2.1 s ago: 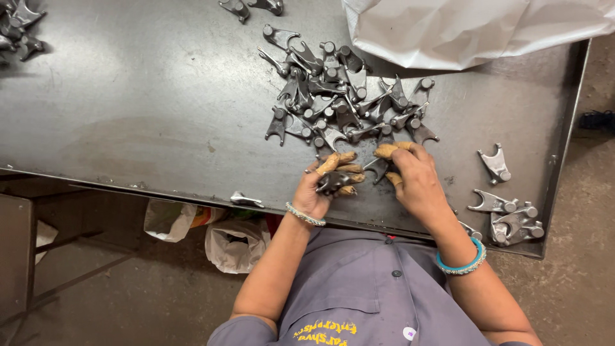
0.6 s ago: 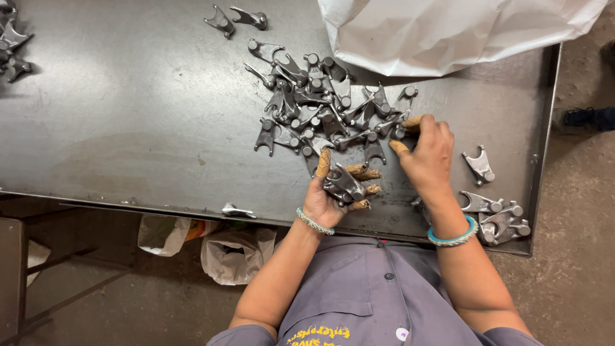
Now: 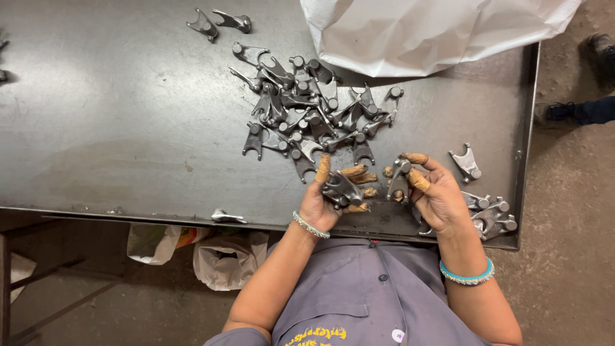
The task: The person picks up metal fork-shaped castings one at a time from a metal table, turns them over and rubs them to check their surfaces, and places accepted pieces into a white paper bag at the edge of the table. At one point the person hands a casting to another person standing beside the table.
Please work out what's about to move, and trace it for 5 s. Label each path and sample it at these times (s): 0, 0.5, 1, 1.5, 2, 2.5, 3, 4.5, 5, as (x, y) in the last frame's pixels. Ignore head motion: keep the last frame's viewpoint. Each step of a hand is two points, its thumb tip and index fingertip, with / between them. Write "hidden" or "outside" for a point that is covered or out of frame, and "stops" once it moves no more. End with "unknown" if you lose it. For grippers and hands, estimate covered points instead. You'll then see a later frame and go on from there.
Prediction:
bunch of metal fork castings: (342, 189) (337, 187) (329, 170) (333, 157) (362, 86) hidden hidden hidden hidden
metal fork casting: (399, 179) (359, 180) (350, 168) hidden hidden hidden hidden hidden hidden
metal fork casting: hidden hidden hidden (362, 160) (403, 167) (389, 177) (216, 185) hidden hidden
left hand: (321, 163)/(360, 170) (325, 158)/(357, 163) (314, 148)/(334, 148) (320, 133)/(343, 135) (353, 44)/(387, 60) (386, 126)/(385, 107) (220, 183)/(211, 179) (349, 177)/(353, 166) (349, 171)/(354, 170)
right hand: (414, 173)/(404, 158) (388, 163)/(383, 156) (399, 162)/(395, 152) (372, 162)/(382, 152) (423, 170)/(434, 163) (409, 178)/(417, 170) (361, 157)/(372, 124) (394, 187)/(399, 160) (393, 177)/(384, 169)

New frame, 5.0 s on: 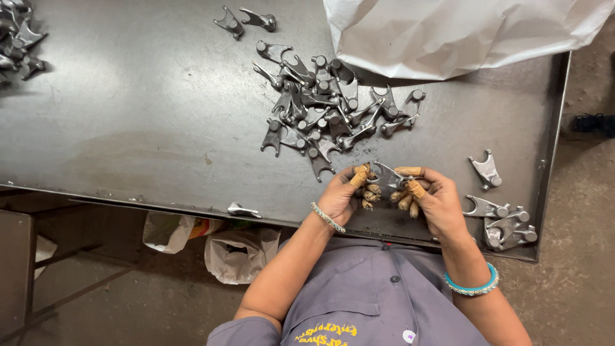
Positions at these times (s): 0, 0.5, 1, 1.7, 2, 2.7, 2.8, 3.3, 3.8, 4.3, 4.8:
metal fork casting: (388, 176) (379, 173) (357, 185) (298, 169) (300, 170) hidden hidden hidden hidden hidden hidden
metal fork casting: (397, 125) (397, 125) (397, 125) (399, 152) (404, 173) (394, 177) (371, 182) (331, 179) (355, 192) hidden hidden
metal fork casting: hidden hidden hidden hidden hidden hidden hidden (379, 168) (414, 189) (372, 194) (349, 183)
metal fork casting: hidden hidden hidden hidden hidden hidden hidden (376, 161) (376, 161) (376, 161) (405, 167)
left hand: (364, 173)/(368, 171) (356, 171)/(357, 169) (334, 163)/(357, 166) (313, 168)/(297, 145) (321, 166)/(305, 144) (352, 165)/(360, 158) (339, 162)/(364, 161) (321, 150)/(341, 144) (351, 165)/(372, 156) (351, 161)/(379, 173) (330, 160)/(357, 164)
right hand: (408, 181)/(399, 172) (401, 176)/(389, 172) (387, 181)/(378, 174) (397, 168)/(409, 158) (421, 189)/(421, 172) (411, 190)/(401, 177) (389, 194)/(387, 178) (366, 176)/(388, 152) (433, 184)/(424, 167) (392, 178)/(392, 169) (412, 169)/(423, 156)

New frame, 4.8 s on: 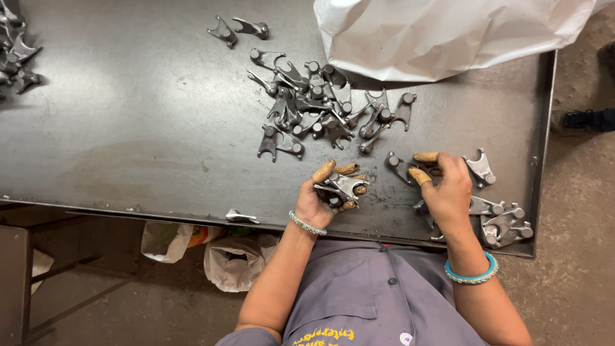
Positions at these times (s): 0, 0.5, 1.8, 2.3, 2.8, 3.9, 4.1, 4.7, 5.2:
metal fork casting: hidden hidden (370, 158) (392, 183) (392, 190) (321, 178) (326, 176) (333, 179) hidden
metal fork casting: hidden hidden hidden hidden hidden (385, 167) (399, 174) (395, 175) (344, 191)
left hand: (327, 164)/(353, 167) (343, 178)/(359, 167) (387, 41)/(382, 27) (380, 135)/(392, 120) (369, 167)/(376, 148) (344, 174)/(328, 153) (350, 172)/(335, 150) (351, 175)/(350, 162) (337, 166)/(363, 170)
right hand: (408, 170)/(419, 156) (396, 174)/(406, 157) (360, 168)/(369, 155) (410, 196)/(407, 182) (424, 186)/(401, 184) (380, 184)/(399, 176) (398, 189)/(411, 177) (417, 182)/(406, 178) (381, 112)/(412, 89)

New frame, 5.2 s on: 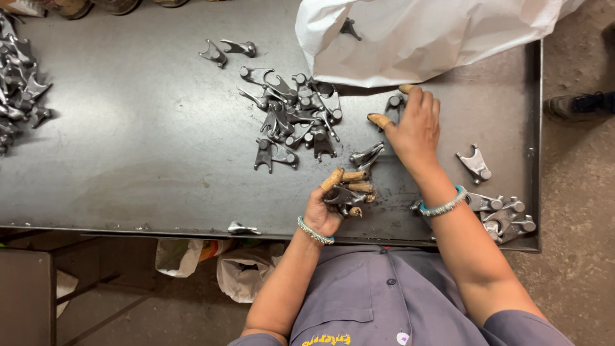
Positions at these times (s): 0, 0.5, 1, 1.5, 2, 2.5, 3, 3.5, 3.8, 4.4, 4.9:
metal fork casting: (344, 196) (347, 201) (353, 205) hidden hidden hidden hidden hidden hidden hidden hidden
metal fork casting: (393, 109) (421, 148) (421, 180) (356, 209) (333, 196) (345, 199) (354, 207) (360, 211) hidden hidden hidden
metal fork casting: (371, 160) (371, 160) (371, 160) (371, 160) (375, 163) (402, 177) (391, 179) (379, 180) (355, 191) hidden hidden
metal fork casting: (364, 155) (364, 155) (364, 155) (364, 155) (364, 155) (364, 155) (364, 155) (364, 155) (364, 155) (378, 146) (371, 175)
left hand: (334, 172)/(361, 174) (344, 182)/(359, 166) (352, 187)/(368, 174) (337, 174)/(361, 179) (318, 170)/(341, 161) (331, 176)/(349, 162) (342, 182)/(355, 175) (348, 184)/(360, 180) (345, 174)/(372, 171) (325, 12)/(358, 1) (337, 148)/(339, 129)
right hand: (374, 115)/(402, 91) (408, 156)/(421, 140) (437, 169)/(428, 155) (374, 188)/(376, 177) (369, 187)/(378, 173) (422, 187)/(410, 177) (418, 181)/(397, 178) (404, 182)/(386, 178) (370, 205)/(371, 184) (350, 181)/(357, 155) (382, 190)/(388, 176)

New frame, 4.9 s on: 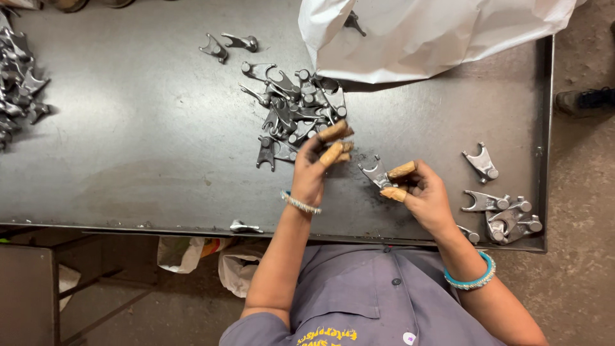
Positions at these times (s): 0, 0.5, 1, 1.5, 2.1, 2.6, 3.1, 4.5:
metal fork casting: (378, 176) (381, 177) (334, 176) hidden hidden hidden hidden hidden
metal fork casting: (214, 48) (214, 48) (214, 48) (226, 54) hidden hidden hidden hidden
metal fork casting: hidden hidden hidden hidden (343, 174) (343, 174) (345, 178) (405, 191)
left hand: (340, 145)/(342, 126) (348, 173)/(357, 163) (327, 153)/(336, 149) (231, 35)/(217, 16) (281, 89)/(282, 77) (266, 152)/(231, 128) (300, 190)/(264, 160) (318, 178)/(313, 161)
right hand: (385, 188)/(391, 174) (406, 171)/(387, 172) (371, 161)/(369, 153) (321, 126)/(329, 84) (350, 152)/(346, 135) (417, 210)/(419, 198) (359, 185)/(344, 174) (417, 196)/(409, 186)

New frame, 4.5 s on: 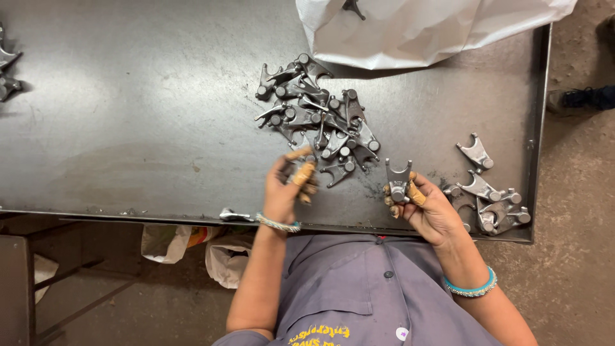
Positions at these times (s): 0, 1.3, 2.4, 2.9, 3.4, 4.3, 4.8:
metal fork casting: (398, 182) (323, 193) hidden hidden hidden hidden hidden
metal fork casting: hidden (392, 175) (318, 200) (321, 200) (344, 206) (310, 198) (335, 204)
metal fork casting: (361, 154) (361, 154) (362, 153) (397, 163) (381, 183) (320, 181) (347, 194)
metal fork casting: (338, 171) (338, 171) (338, 171) (338, 171) (357, 172) (380, 174) (378, 178)
left hand: (311, 167)/(306, 149) (334, 195)/(334, 193) (311, 161)/(340, 167) (313, 163)/(341, 168) (341, 170)/(364, 169) (297, 166)/(328, 160) (337, 179)/(348, 175)
right hand: (410, 187)/(401, 177) (386, 190)/(405, 177) (359, 164)/(363, 138) (409, 157)/(415, 144) (393, 169)/(386, 159) (398, 181)/(396, 173) (398, 177)/(387, 178)

